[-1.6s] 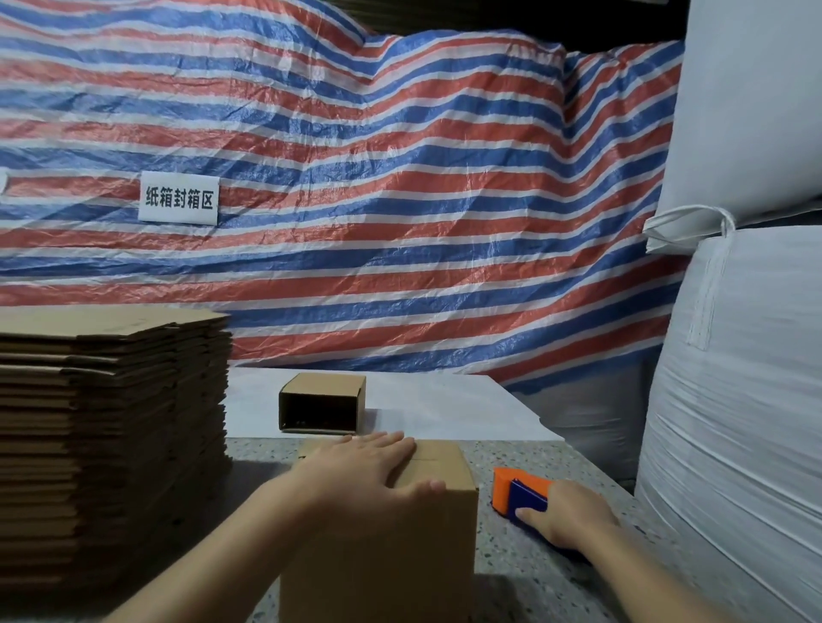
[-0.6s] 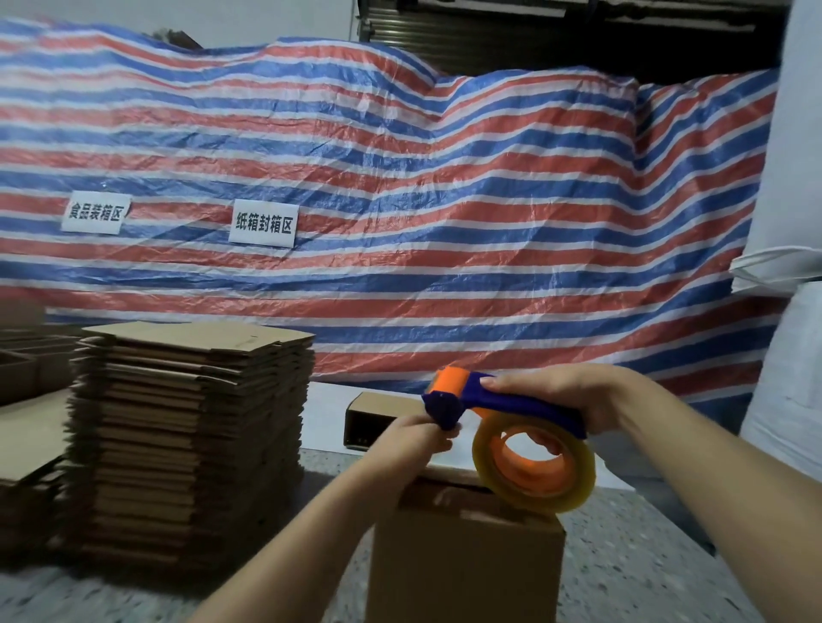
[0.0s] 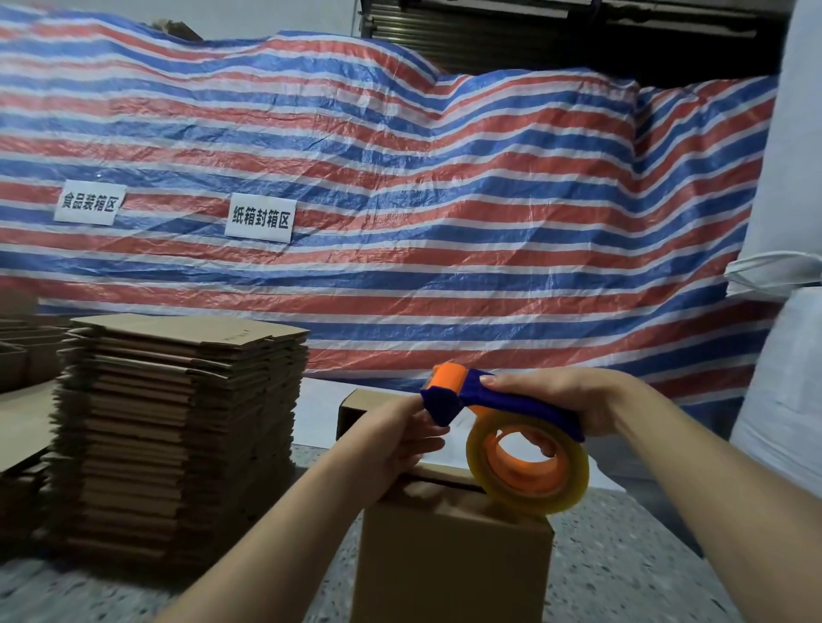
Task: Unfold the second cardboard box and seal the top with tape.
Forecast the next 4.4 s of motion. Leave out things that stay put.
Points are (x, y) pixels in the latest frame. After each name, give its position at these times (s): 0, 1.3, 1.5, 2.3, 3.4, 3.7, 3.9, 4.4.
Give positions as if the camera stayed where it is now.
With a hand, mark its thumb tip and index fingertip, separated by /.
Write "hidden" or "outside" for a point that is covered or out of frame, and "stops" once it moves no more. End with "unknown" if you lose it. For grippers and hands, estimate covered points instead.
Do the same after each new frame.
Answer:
orange and blue tape dispenser: (512, 435) (506, 450) (500, 452) (499, 452) (497, 454) (522, 449) (588, 453) (595, 495)
left hand: (436, 403)/(448, 423) (365, 435)/(363, 474) (360, 448)/(359, 491) (375, 469)/(374, 504) (400, 474)/(398, 447) (403, 477)/(398, 446) (413, 478)/(406, 446) (503, 505)/(448, 438)
right hand: (481, 390)/(490, 415) (452, 416)/(485, 423) (442, 421)/(480, 426) (443, 417)/(479, 429) (441, 424)/(477, 431) (465, 417)/(509, 428) (522, 420)/(564, 433) (533, 456)/(564, 467)

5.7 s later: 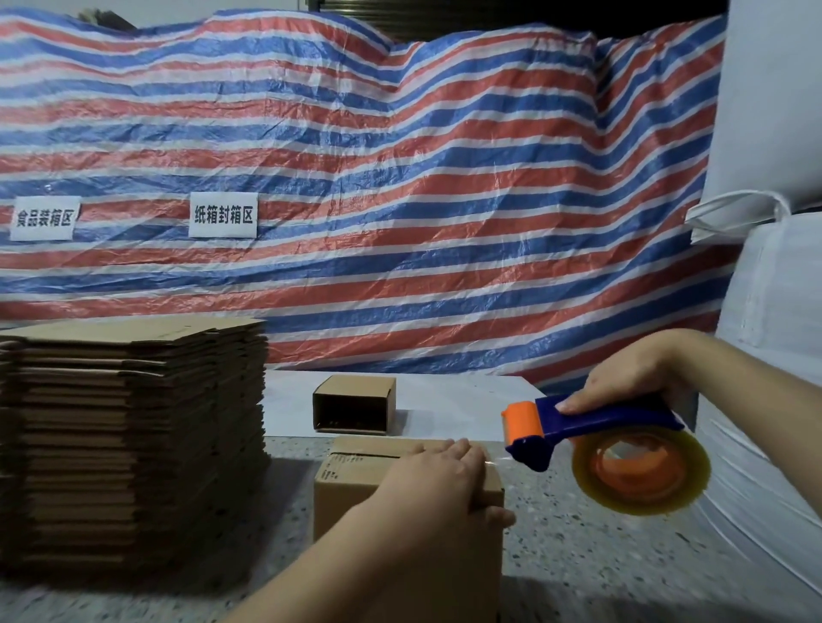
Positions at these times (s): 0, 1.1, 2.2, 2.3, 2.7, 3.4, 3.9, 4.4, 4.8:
orange and blue tape dispenser: (614, 451) (584, 499) (595, 533) stops
left hand: (514, 512)/(485, 443) (519, 509)/(499, 439) (512, 511)/(497, 453) (511, 510)/(497, 457) (503, 500)/(502, 448) (486, 499)/(481, 466) (473, 481)/(458, 386) (332, 485)/(335, 455) (331, 442)/(344, 457)
right hand: (555, 415)/(587, 435) (540, 500)/(577, 498) (490, 460)/(475, 483) (490, 460)/(465, 480) (508, 459)/(489, 435) (487, 480)/(485, 458) (470, 476)/(502, 434) (455, 504)/(489, 461) (457, 477)/(473, 461)

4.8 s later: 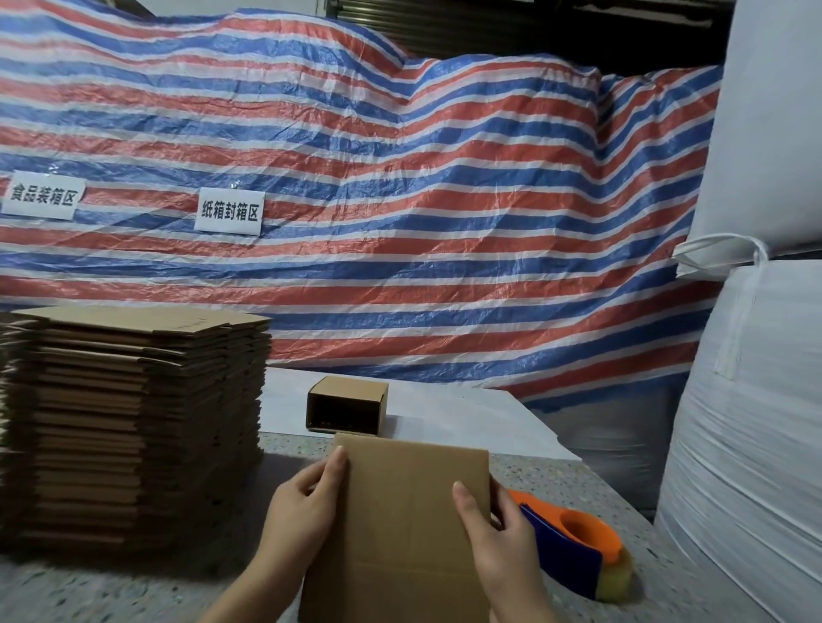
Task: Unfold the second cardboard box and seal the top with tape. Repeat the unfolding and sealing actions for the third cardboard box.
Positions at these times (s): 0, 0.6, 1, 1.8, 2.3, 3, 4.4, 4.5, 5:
small brown cardboard box: (403, 529) (405, 527) (419, 427) (416, 411) (411, 396) (412, 404) stops
small brown folding cardboard box: (145, 317) (145, 317) (145, 317) (145, 317) (145, 317) (153, 328) (409, 294) (405, 301) (416, 459)
left hand: (341, 441)/(350, 456) (327, 501)/(328, 509) (374, 408)/(368, 407) (386, 402)/(384, 397) (387, 377)/(384, 368) (243, 327)/(221, 313) (344, 136)/(336, 159) (336, 141)/(326, 169) (345, 359)/(338, 374)
right hand: (454, 482)/(468, 468) (472, 505)/(459, 535) (463, 421)/(452, 428) (446, 411)/(437, 413) (447, 365)/(460, 374) (406, 307)/(420, 323) (515, 160)/(506, 203) (513, 164)/(506, 210) (501, 366)/(505, 396)

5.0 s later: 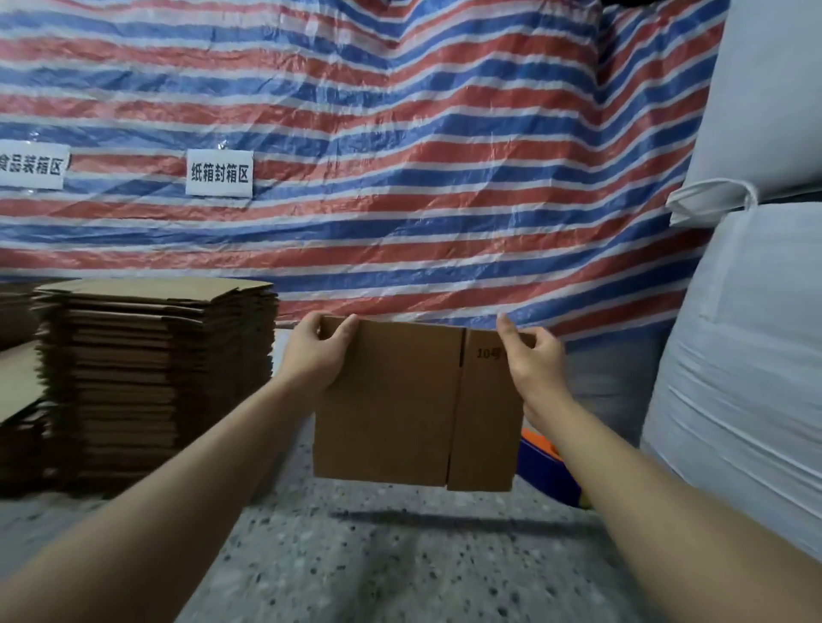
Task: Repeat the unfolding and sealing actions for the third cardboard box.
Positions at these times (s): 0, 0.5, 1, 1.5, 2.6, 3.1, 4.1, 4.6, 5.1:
small brown folding cardboard box: (420, 405) (415, 443) (412, 448) (428, 459) (409, 464) (410, 466) (408, 467) (407, 467) (405, 473)
left hand: (354, 310)/(348, 325) (351, 345)/(346, 365) (363, 363)/(362, 374) (355, 366)/(391, 390) (337, 387)/(368, 394) (356, 397)/(358, 390) (355, 400)/(367, 395) (311, 371)/(367, 394) (345, 399)/(364, 398)
right hand: (498, 311)/(501, 339) (489, 357)/(494, 370) (489, 360)/(489, 378) (507, 360)/(463, 384) (472, 405)/(454, 411) (494, 385)/(451, 393) (459, 403)/(449, 422) (456, 400)/(448, 400) (472, 377)/(453, 411)

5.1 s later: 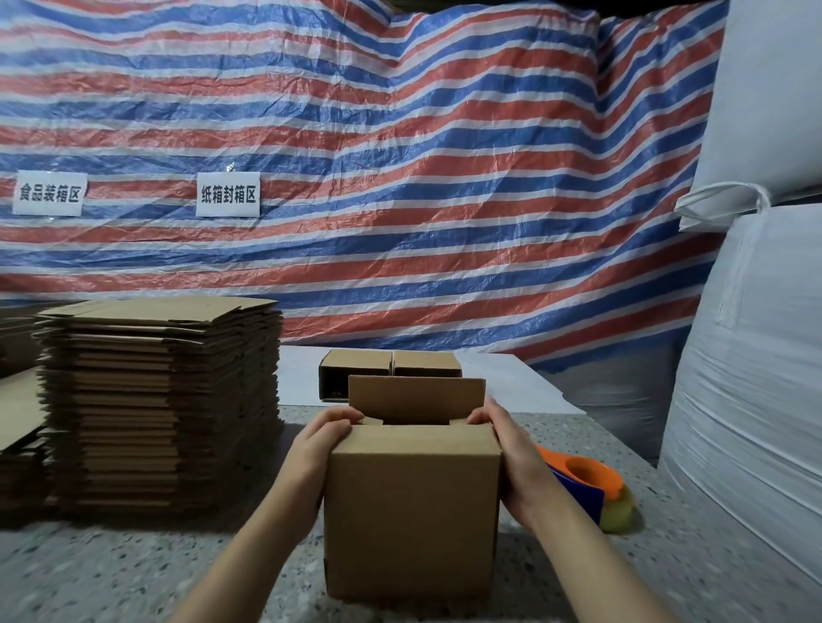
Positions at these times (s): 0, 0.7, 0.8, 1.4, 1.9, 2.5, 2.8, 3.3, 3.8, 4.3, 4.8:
orange and blue tape dispenser: (581, 488) (581, 488) (581, 488) (581, 488) (581, 488) (553, 482) (546, 448) (457, 336) (401, 349) (389, 363) (385, 366)
left hand: (349, 420)/(368, 419) (352, 418)/(357, 392) (348, 421)/(357, 404) (444, 399)/(445, 373) (448, 427)/(446, 401) (449, 428)/(448, 404) (448, 427)/(447, 410) (469, 418)/(428, 375) (457, 400)/(433, 387) (367, 344)/(396, 382) (374, 374)/(395, 375)
right hand: (481, 393)/(462, 430) (470, 418)/(475, 389) (472, 417)/(472, 398) (471, 418)/(469, 407) (535, 388)/(542, 420) (532, 483)/(568, 487) (542, 442)/(559, 460) (511, 299)/(480, 325) (463, 311)/(457, 351) (433, 325)/(443, 356) (430, 329)/(447, 363)

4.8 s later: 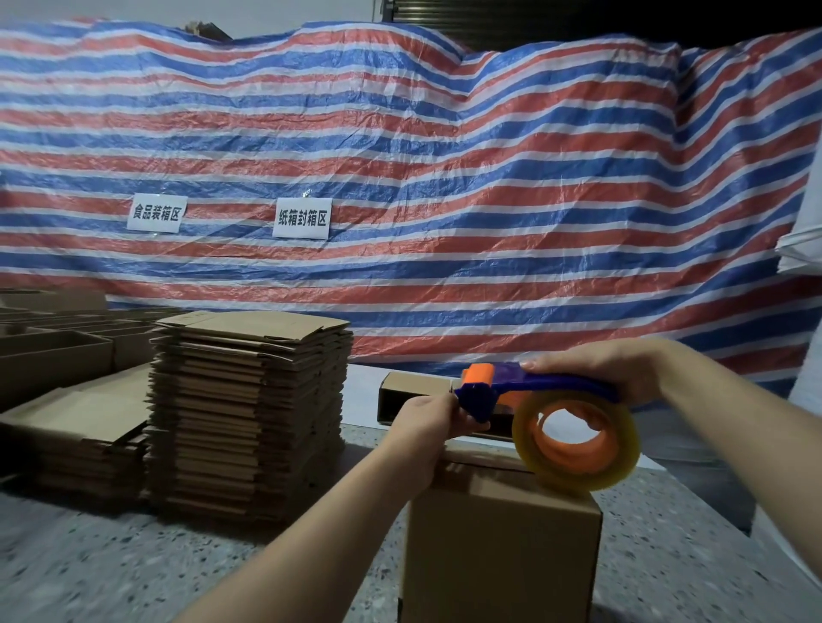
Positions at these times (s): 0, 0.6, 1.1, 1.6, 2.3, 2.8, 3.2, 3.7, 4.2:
orange and blue tape dispenser: (557, 425) (575, 432) (552, 433) (535, 431) (532, 441) (531, 448) (531, 444) (533, 446) (546, 441)
left hand: (455, 408)/(478, 412) (427, 406)/(444, 412) (414, 422)/(413, 452) (409, 448)/(412, 470) (410, 457)/(412, 477) (418, 453)/(427, 491) (420, 441)/(413, 423) (441, 455)/(418, 428) (441, 462)/(444, 440)
right hand: (521, 368)/(532, 404) (530, 381)/(546, 408) (496, 391)/(521, 409) (480, 400)/(510, 411) (485, 401)/(510, 417) (482, 407)/(504, 418) (479, 405)/(504, 416) (484, 402)/(507, 416) (484, 401)/(513, 415)

